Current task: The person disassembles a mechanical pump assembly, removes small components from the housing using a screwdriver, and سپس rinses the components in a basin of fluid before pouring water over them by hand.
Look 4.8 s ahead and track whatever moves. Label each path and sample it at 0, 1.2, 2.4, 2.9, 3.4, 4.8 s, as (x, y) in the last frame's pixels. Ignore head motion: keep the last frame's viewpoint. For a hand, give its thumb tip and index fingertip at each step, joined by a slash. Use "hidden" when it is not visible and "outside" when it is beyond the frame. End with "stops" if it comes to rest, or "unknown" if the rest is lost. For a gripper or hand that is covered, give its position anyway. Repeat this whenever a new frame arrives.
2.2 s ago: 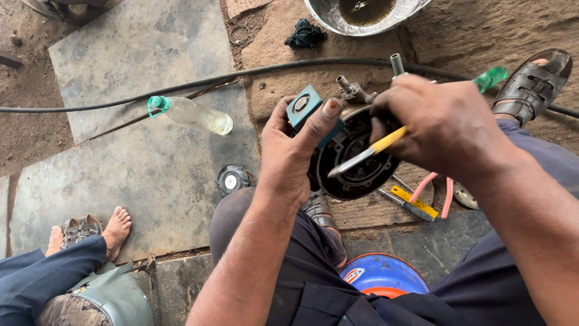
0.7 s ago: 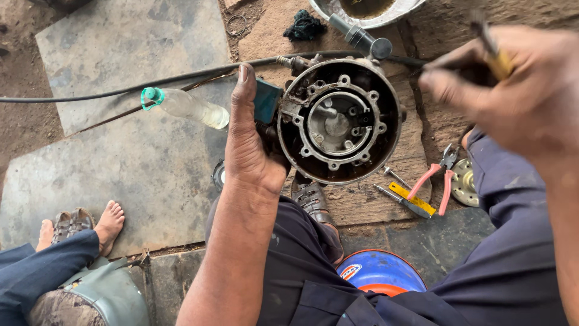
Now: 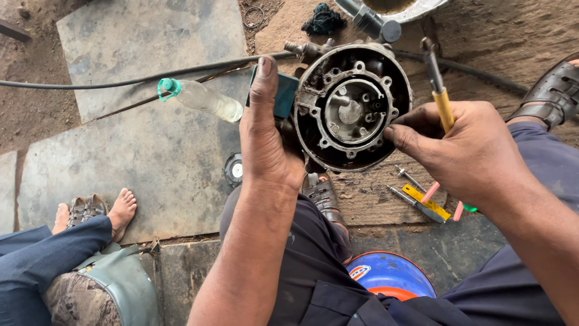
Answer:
round metal pump housing with blue bracket: (351, 109) (342, 102) (313, 87) (311, 86) (308, 85) (336, 107)
yellow screwdriver with green handle: (450, 129) (543, 69) (434, 121) (430, 129) (425, 143) (493, 66)
left hand: (269, 65)/(280, 65) (244, 67)/(266, 57) (292, 89)/(262, 82) (295, 90)/(261, 82) (290, 86)/(255, 80) (236, 91)/(253, 77)
right hand: (393, 132)/(395, 135) (460, 65)/(471, 69) (406, 134)/(409, 109) (395, 141)/(406, 118) (387, 152)/(394, 133) (488, 58)/(473, 73)

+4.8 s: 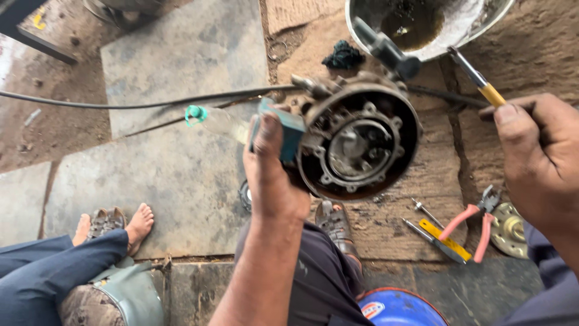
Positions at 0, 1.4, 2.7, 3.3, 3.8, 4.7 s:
round metal pump housing with blue bracket: (357, 140) (379, 156) (355, 151) (320, 131) (248, 140) (276, 205)
yellow screwdriver with green handle: (511, 113) (512, 150) (530, 166) (533, 131) (468, 185) (464, 203)
large metal basin: (427, 14) (427, 14) (427, 14) (427, 14) (427, 14) (403, 16)
left hand: (267, 122)/(279, 106) (277, 120)/(305, 115) (331, 160)/(285, 115) (308, 136)/(261, 105) (188, 132)/(187, 126) (295, 207)/(293, 186)
right hand: (506, 106)/(491, 117) (459, 139)/(463, 165) (534, 89)/(514, 110) (548, 92)/(516, 112) (474, 164)/(472, 169) (432, 70)/(434, 75)

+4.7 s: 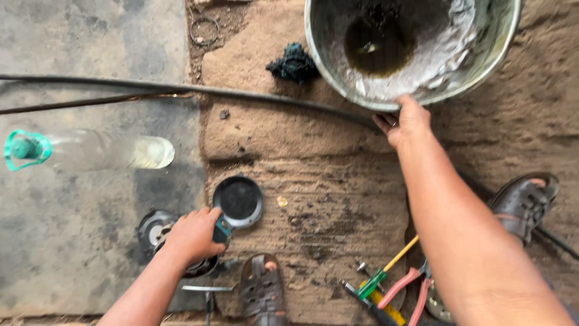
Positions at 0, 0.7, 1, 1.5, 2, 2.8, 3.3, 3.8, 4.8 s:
round metal pump housing with blue bracket: (192, 254) (214, 219) (209, 216) (196, 235) stops
large metal basin: (410, 32) (373, 184) (374, 196) (363, 205) stops
bunch of small screws: hidden (336, 206) (336, 206) (336, 206) (336, 206) (332, 213) (331, 219) (322, 222) (338, 222)
left hand: (219, 247)/(217, 215) (242, 223)/(245, 194) (240, 222)/(245, 193) (208, 292)/(201, 221) outside/(222, 292) outside/(231, 297) outside/(233, 303) outside/(230, 304) outside/(239, 306)
right hand: (398, 93)/(395, 96) (404, 270)/(404, 264) (402, 283)/(404, 274) (364, 220)/(381, 205) (345, 221)/(357, 211) (353, 207)/(357, 198) (346, 227)/(354, 207) (332, 235)/(332, 214) (382, 221)/(394, 213)

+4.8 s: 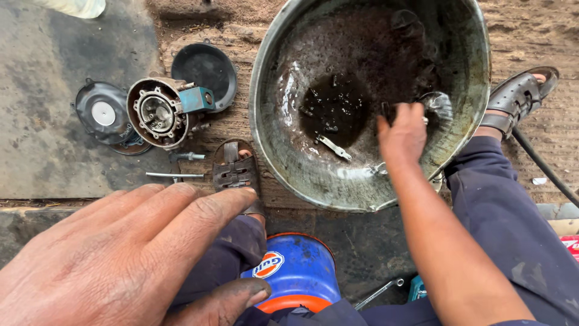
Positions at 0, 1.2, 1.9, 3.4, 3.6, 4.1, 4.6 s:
bunch of small screws: (333, 109) (333, 109) (333, 109) (333, 109) (325, 116) (308, 131) (323, 121)
small flat metal lever: (335, 149) hidden (369, 134) (377, 124) stops
left hand: (246, 296)/(236, 189) (231, 279)/(243, 211) (221, 280)/(222, 199) (301, 100)/(314, 112) (311, 103)/(320, 118) (290, 117)/(296, 115) (294, 124)/(297, 117)
right hand: (374, 120)/(388, 113) (350, 125)/(360, 101) (375, 136)/(387, 122) (324, 118)/(309, 101) (333, 117)/(303, 105) (322, 114)/(330, 85) (312, 150)/(338, 122)

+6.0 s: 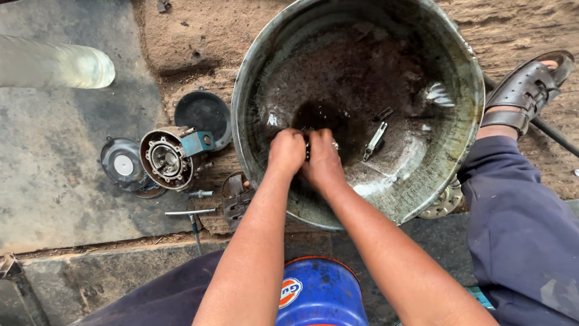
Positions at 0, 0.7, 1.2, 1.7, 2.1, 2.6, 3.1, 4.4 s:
bunch of small screws: (307, 148) (300, 141) (293, 132) (298, 134) (304, 136) hidden hidden (315, 137)
left hand: (298, 135)/(301, 132) (293, 120)/(307, 125) (287, 117)/(299, 117) (292, 119)/(304, 117) (296, 116)/(311, 116) (309, 131)/(318, 132) (309, 93)/(321, 98) (306, 118)/(317, 125)
right hand: (305, 153)/(310, 134) (312, 136)/(315, 127) (325, 171)/(321, 159) (334, 165)/(336, 149) (323, 139)/(328, 130) (370, 138)/(368, 127) (376, 101)/(377, 90) (344, 158)/(338, 139)

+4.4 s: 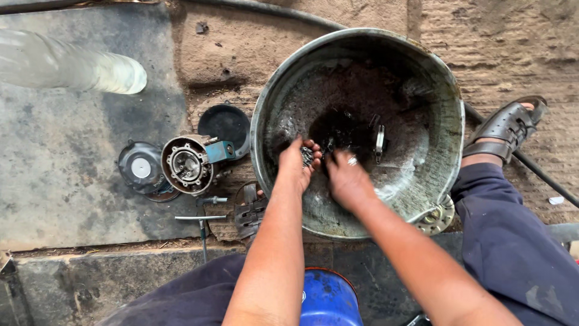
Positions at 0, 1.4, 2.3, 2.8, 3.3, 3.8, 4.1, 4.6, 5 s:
clear plastic bottle with green cap: (61, 65) (61, 65) (61, 65) (61, 65) (61, 65) (61, 65) (61, 65) (105, 38) (361, 104)
left hand: (300, 137)/(310, 144) (302, 137)/(316, 140) (298, 141)/(312, 143) (289, 141)/(300, 143) (290, 141)/(303, 138) (301, 129)/(313, 133) (307, 117)/(321, 126) (306, 103)/(321, 110) (292, 72)/(308, 72)
right hand: (335, 177)/(330, 158) (343, 194)/(344, 186) (331, 192)/(330, 187) (330, 195)/(321, 184) (330, 199)/(331, 192) (325, 141)/(321, 129) (101, 96)/(0, 46) outside unknown

